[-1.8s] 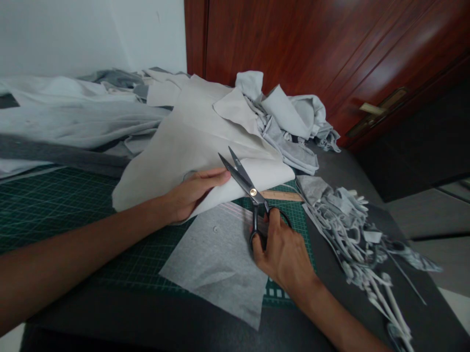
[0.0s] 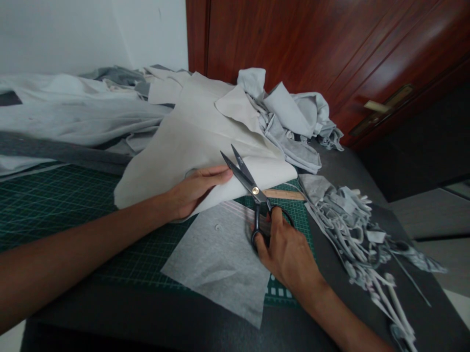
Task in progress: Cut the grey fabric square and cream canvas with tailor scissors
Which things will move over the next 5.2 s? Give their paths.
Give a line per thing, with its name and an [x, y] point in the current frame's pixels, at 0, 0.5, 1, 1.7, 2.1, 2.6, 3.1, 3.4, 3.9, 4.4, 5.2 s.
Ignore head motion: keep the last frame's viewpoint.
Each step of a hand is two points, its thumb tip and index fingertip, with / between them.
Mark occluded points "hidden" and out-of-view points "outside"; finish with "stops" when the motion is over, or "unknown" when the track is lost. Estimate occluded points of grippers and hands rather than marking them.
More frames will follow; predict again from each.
black-handled tailor scissors: [256, 192] [257, 190] [257, 191] [258, 191] [257, 189] [256, 193] [255, 192] [255, 192] [254, 188] [248, 182] [332, 169]
left hand: [234, 176]/[241, 173] [234, 175]/[239, 172] [235, 176]/[242, 173] [235, 177]/[242, 174] [234, 176]/[241, 171] [235, 177]/[241, 174] [235, 176]/[240, 174] [236, 177]/[239, 177] [234, 175]/[238, 171] [242, 182]/[239, 179] [243, 199]/[236, 188]
right hand: [262, 231]/[265, 226] [267, 230]/[266, 226] [264, 230]/[267, 227] [263, 229]/[267, 226] [267, 230]/[267, 227] [260, 230]/[266, 226] [263, 232]/[263, 229] [259, 229]/[266, 223] [266, 228]/[263, 223] [263, 216]/[260, 206] [315, 191]/[304, 196]

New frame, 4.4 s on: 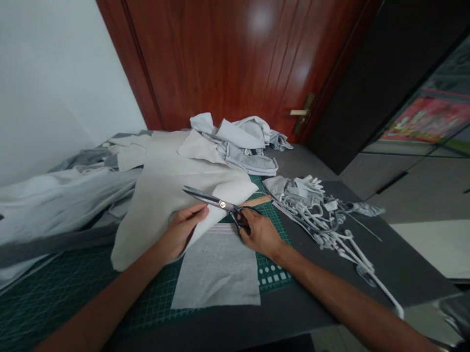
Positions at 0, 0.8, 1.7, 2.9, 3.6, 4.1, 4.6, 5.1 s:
black-handled tailor scissors: [223, 205] [269, 177] [267, 176] [246, 191] [244, 191] [241, 192] [240, 195] [236, 199]
large cream canvas piece: [173, 193] [178, 194] [181, 196] [180, 200] [182, 201] [185, 199] [183, 197] [179, 194]
left hand: [213, 210]/[213, 207] [218, 223]/[214, 215] [218, 225]/[215, 221] [206, 208]/[201, 224] [216, 231]/[221, 205] [219, 220]/[215, 231] [212, 212]/[211, 215] [209, 207]/[211, 208]
right hand: [244, 228]/[239, 221] [263, 197]/[263, 202] [265, 200]/[267, 193] [258, 214]/[256, 202] [257, 213]/[256, 204] [256, 213]/[254, 206] [255, 214]/[253, 208] [255, 219]/[251, 210]

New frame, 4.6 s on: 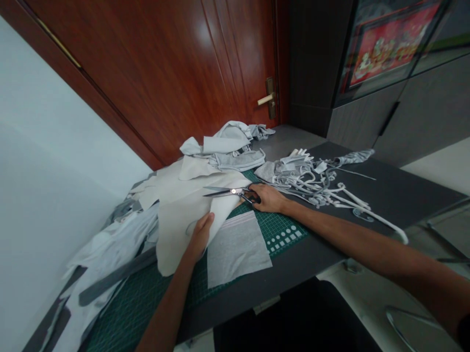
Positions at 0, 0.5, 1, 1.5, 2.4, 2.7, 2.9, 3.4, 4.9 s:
black-handled tailor scissors: [235, 192] [234, 197] [235, 196] [236, 197] [235, 200] stops
large cream canvas piece: [190, 210] [187, 209] [183, 210] [185, 211] [182, 213] stops

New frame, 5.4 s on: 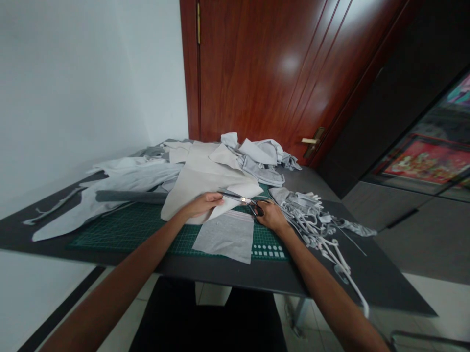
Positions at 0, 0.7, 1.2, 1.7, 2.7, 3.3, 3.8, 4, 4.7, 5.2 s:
left hand: [225, 203]/[222, 205] [225, 204]/[226, 202] [223, 206]/[229, 195] [224, 205]/[230, 197] [225, 198]/[228, 194] [227, 199]/[229, 198] [226, 198]/[227, 201] stops

